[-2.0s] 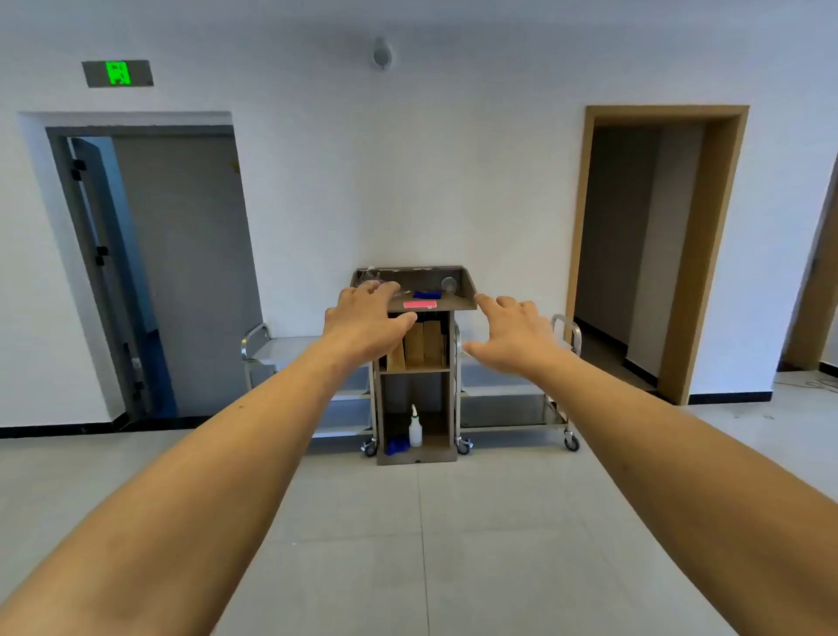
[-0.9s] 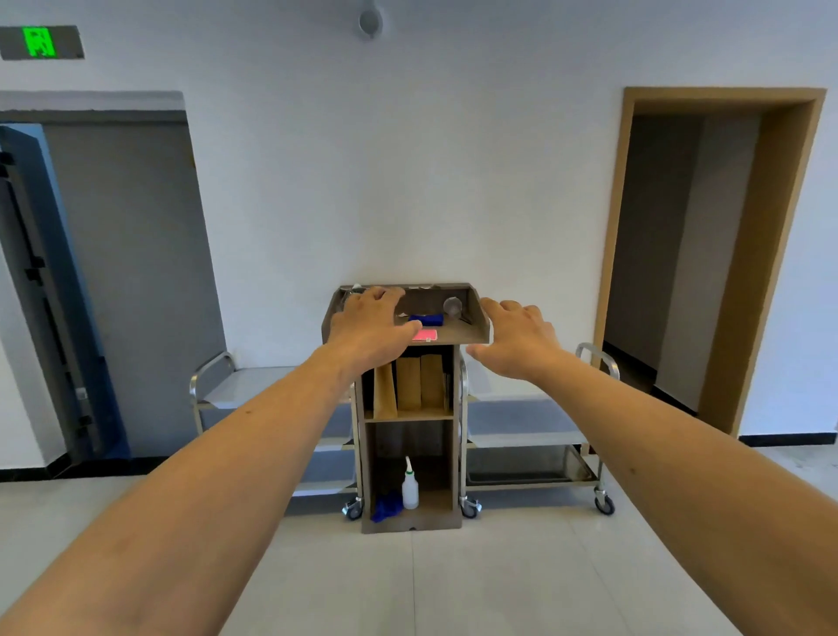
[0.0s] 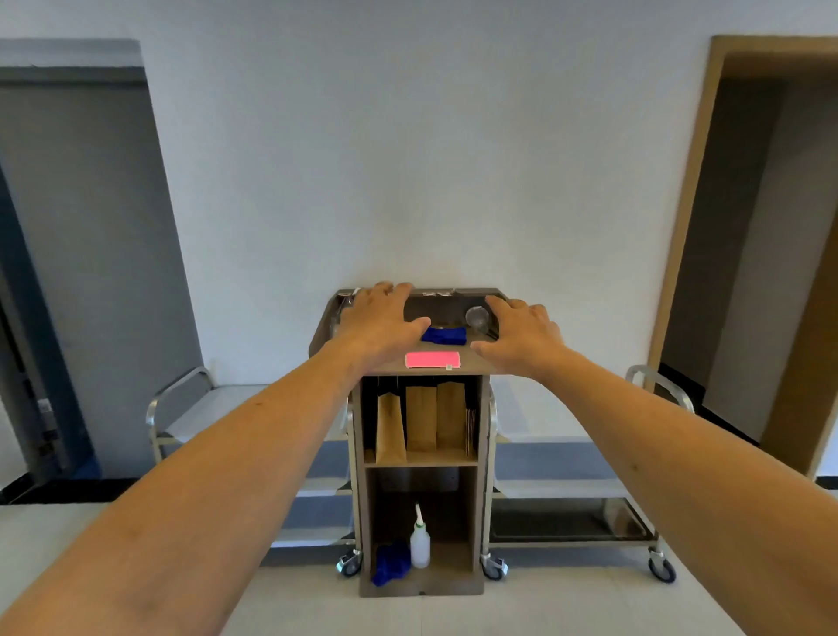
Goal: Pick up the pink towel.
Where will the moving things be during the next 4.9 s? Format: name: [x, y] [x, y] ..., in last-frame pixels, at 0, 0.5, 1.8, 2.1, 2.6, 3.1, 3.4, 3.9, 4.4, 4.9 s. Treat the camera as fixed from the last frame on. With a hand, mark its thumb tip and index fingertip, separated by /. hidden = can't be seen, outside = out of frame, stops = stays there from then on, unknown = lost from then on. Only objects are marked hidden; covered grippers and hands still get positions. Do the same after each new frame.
left hand: [426, 318]/[409, 284] [451, 290]/[437, 264] [431, 274]/[424, 261] [436, 279]/[429, 267] [428, 327]/[421, 319] [419, 335]/[412, 325] [415, 336]/[409, 327] [413, 330]/[406, 320] [413, 322]/[406, 312] [416, 316]/[411, 311]
right hand: [472, 344]/[488, 299] [484, 312]/[494, 281] [449, 282]/[455, 265] [451, 289]/[456, 274] [440, 337]/[444, 323] [415, 359]/[419, 351] [414, 360]/[419, 353] [417, 386]/[415, 355] [423, 370]/[418, 355] [433, 339]/[433, 336]

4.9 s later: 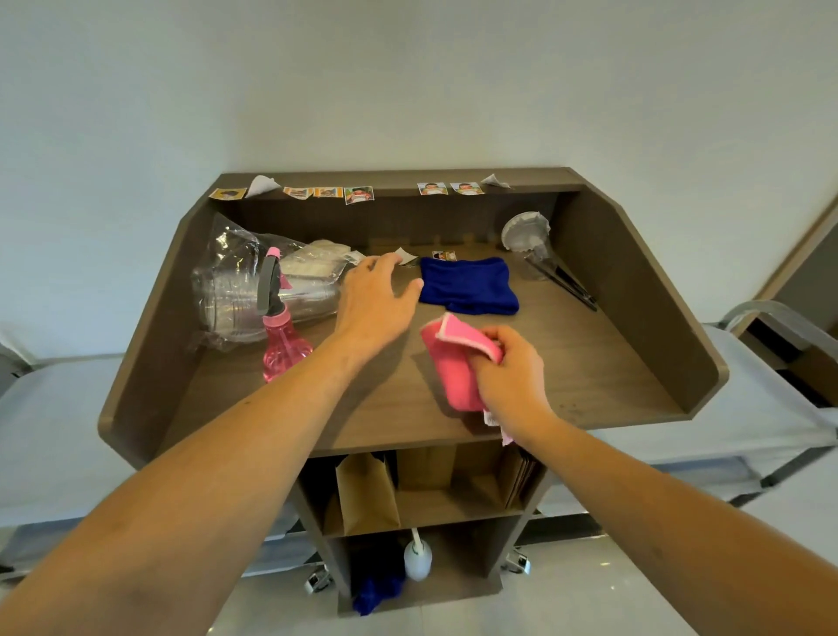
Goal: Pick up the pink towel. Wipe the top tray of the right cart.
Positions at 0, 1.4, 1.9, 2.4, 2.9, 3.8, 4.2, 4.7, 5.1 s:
pink towel: [462, 363] outside outside outside [795, 374] [662, 403] [651, 409] stops
left hand: [418, 277]/[401, 256] outside outside outside/[794, 324] [735, 335]/[692, 323] [653, 397]/[609, 391] [643, 412]/[603, 402] [637, 411]/[607, 403] [563, 393]/[535, 374]
right hand: [468, 348]/[467, 335] outside outside outside outside/[783, 347] [676, 438]/[641, 419] [645, 418]/[624, 403] [651, 427]/[624, 411] [646, 431]/[617, 414]

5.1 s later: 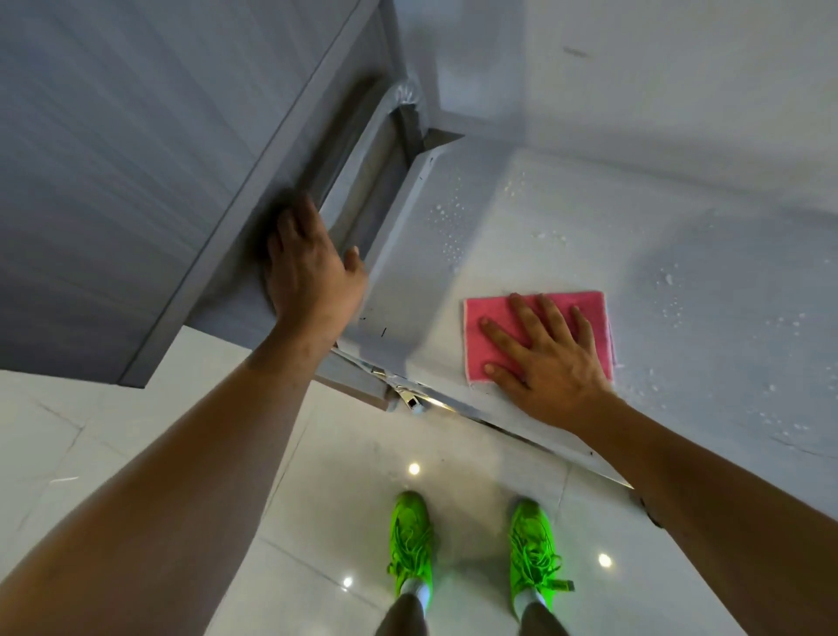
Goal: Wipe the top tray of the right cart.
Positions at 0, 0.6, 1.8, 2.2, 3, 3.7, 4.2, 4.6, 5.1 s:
pink towel: [537, 337] [530, 343] [446, 325] [453, 284] [455, 265] [472, 204] [478, 173] [468, 166] [446, 215]
left hand: [352, 244]/[297, 192] [335, 219]/[295, 214] [336, 225]/[299, 221] [338, 225]/[302, 221] [376, 141]/[345, 128] stops
right hand: [489, 364]/[487, 318] [481, 366]/[483, 316] [402, 345]/[394, 302] [407, 295]/[405, 254] [409, 273]/[406, 233] [426, 202]/[436, 167] [433, 174]/[442, 137] [419, 169]/[426, 132] [393, 221]/[396, 183]

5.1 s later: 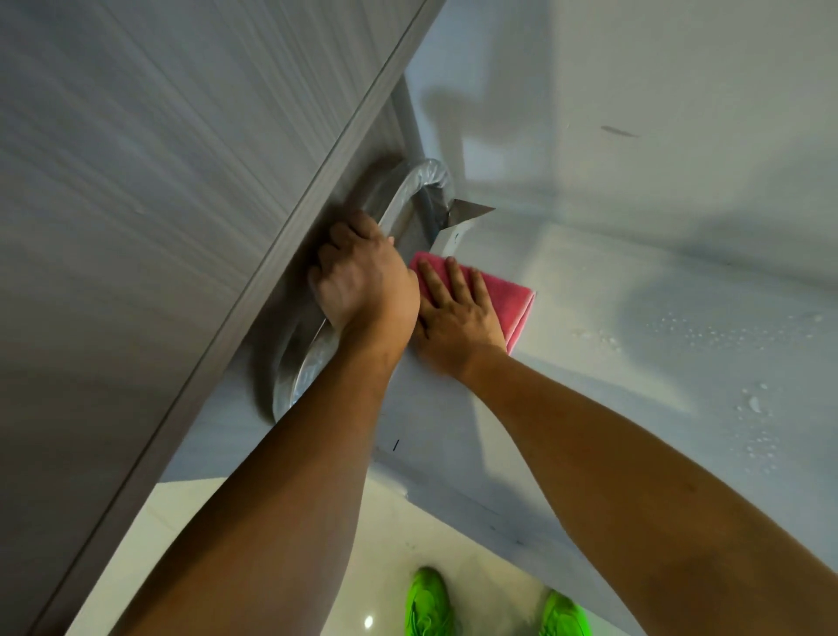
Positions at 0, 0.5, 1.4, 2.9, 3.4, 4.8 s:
pink towel: [466, 306] [437, 383] [442, 470] [577, 409] [593, 336] [563, 356]
left hand: [382, 238]/[350, 229] [379, 240]/[352, 221] [389, 254]/[352, 215] [474, 387]/[468, 347] [485, 389]/[470, 346] [480, 378]/[466, 340]
right hand: [405, 315]/[410, 268] [372, 402]/[374, 351] [388, 488]/[385, 433] [519, 408]/[522, 358] [539, 335]/[543, 290] [503, 354]/[516, 309]

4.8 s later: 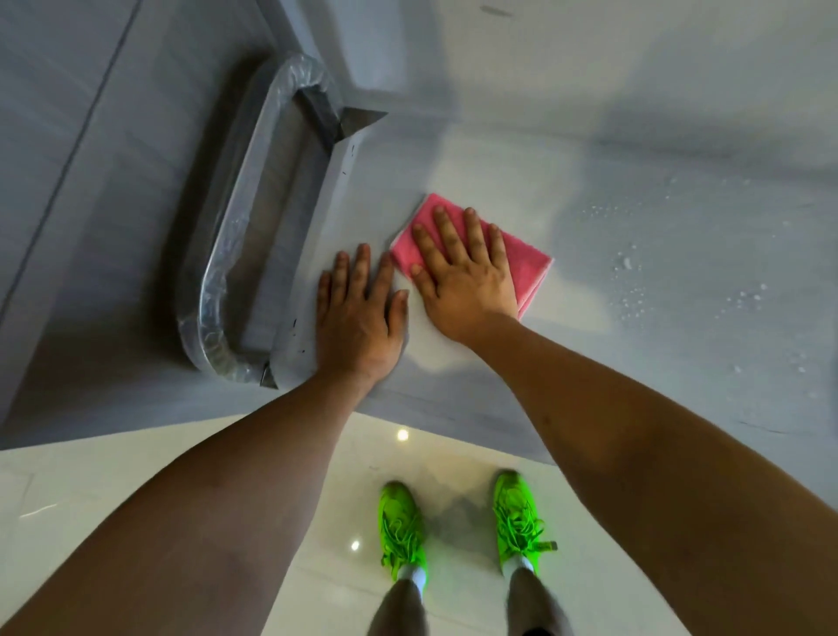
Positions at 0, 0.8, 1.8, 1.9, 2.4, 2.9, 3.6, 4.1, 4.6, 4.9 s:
pink towel: [471, 257] [477, 373] [499, 404] [512, 409] [564, 424] [578, 336] [600, 236] [633, 179] [661, 190] [638, 248]
left hand: [398, 291]/[381, 258] [398, 294]/[382, 259] [397, 294]/[379, 258] [397, 294]/[380, 259] [396, 295]/[378, 259] [395, 296]/[376, 262] [501, 280]/[472, 236] stops
right hand: [415, 263]/[424, 218] [417, 380]/[419, 334] [450, 428]/[446, 376] [462, 433]/[457, 380] [509, 445]/[506, 390] [525, 352]/[524, 303] [546, 247]/[547, 202] [584, 190]/[577, 148] [607, 199]/[608, 155] [583, 257]/[583, 212]

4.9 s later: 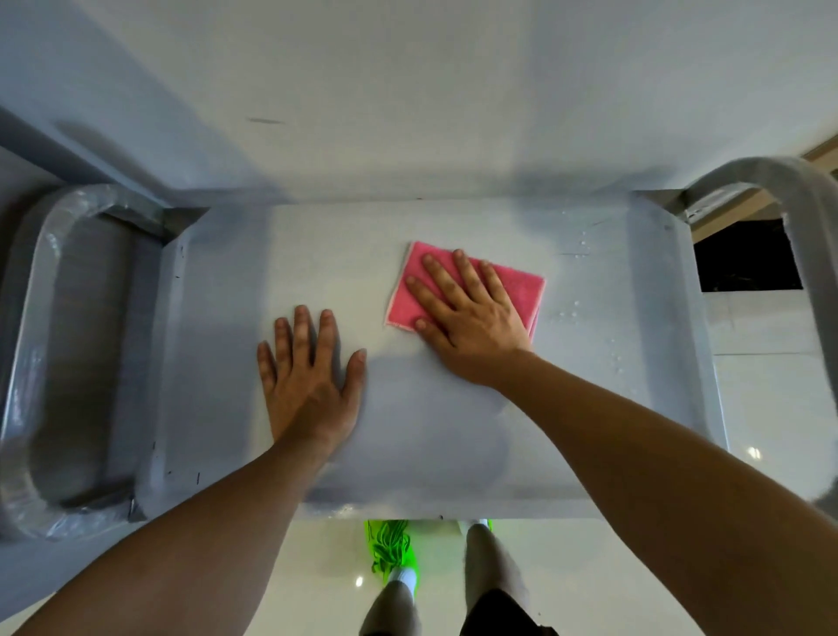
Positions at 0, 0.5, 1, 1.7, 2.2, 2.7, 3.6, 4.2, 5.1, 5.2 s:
pink towel: [466, 296] [455, 372] [451, 439] [525, 475] [558, 471] [578, 472] [588, 288] [542, 237] [638, 256] [639, 261]
left hand: [354, 354]/[321, 314] [353, 357]/[321, 318] [355, 356]/[322, 316] [354, 356]/[318, 316] [364, 363]/[348, 331] [490, 359]/[468, 318] [494, 360]/[466, 317] stops
right hand: [419, 317]/[414, 271] [409, 393]/[406, 346] [406, 467]/[400, 416] [486, 504]/[469, 451] [516, 497]/[499, 443] [535, 498]/[520, 443] [541, 304]/[539, 257] [495, 249]/[493, 206] [590, 261]/[596, 216] [592, 264]/[601, 217]

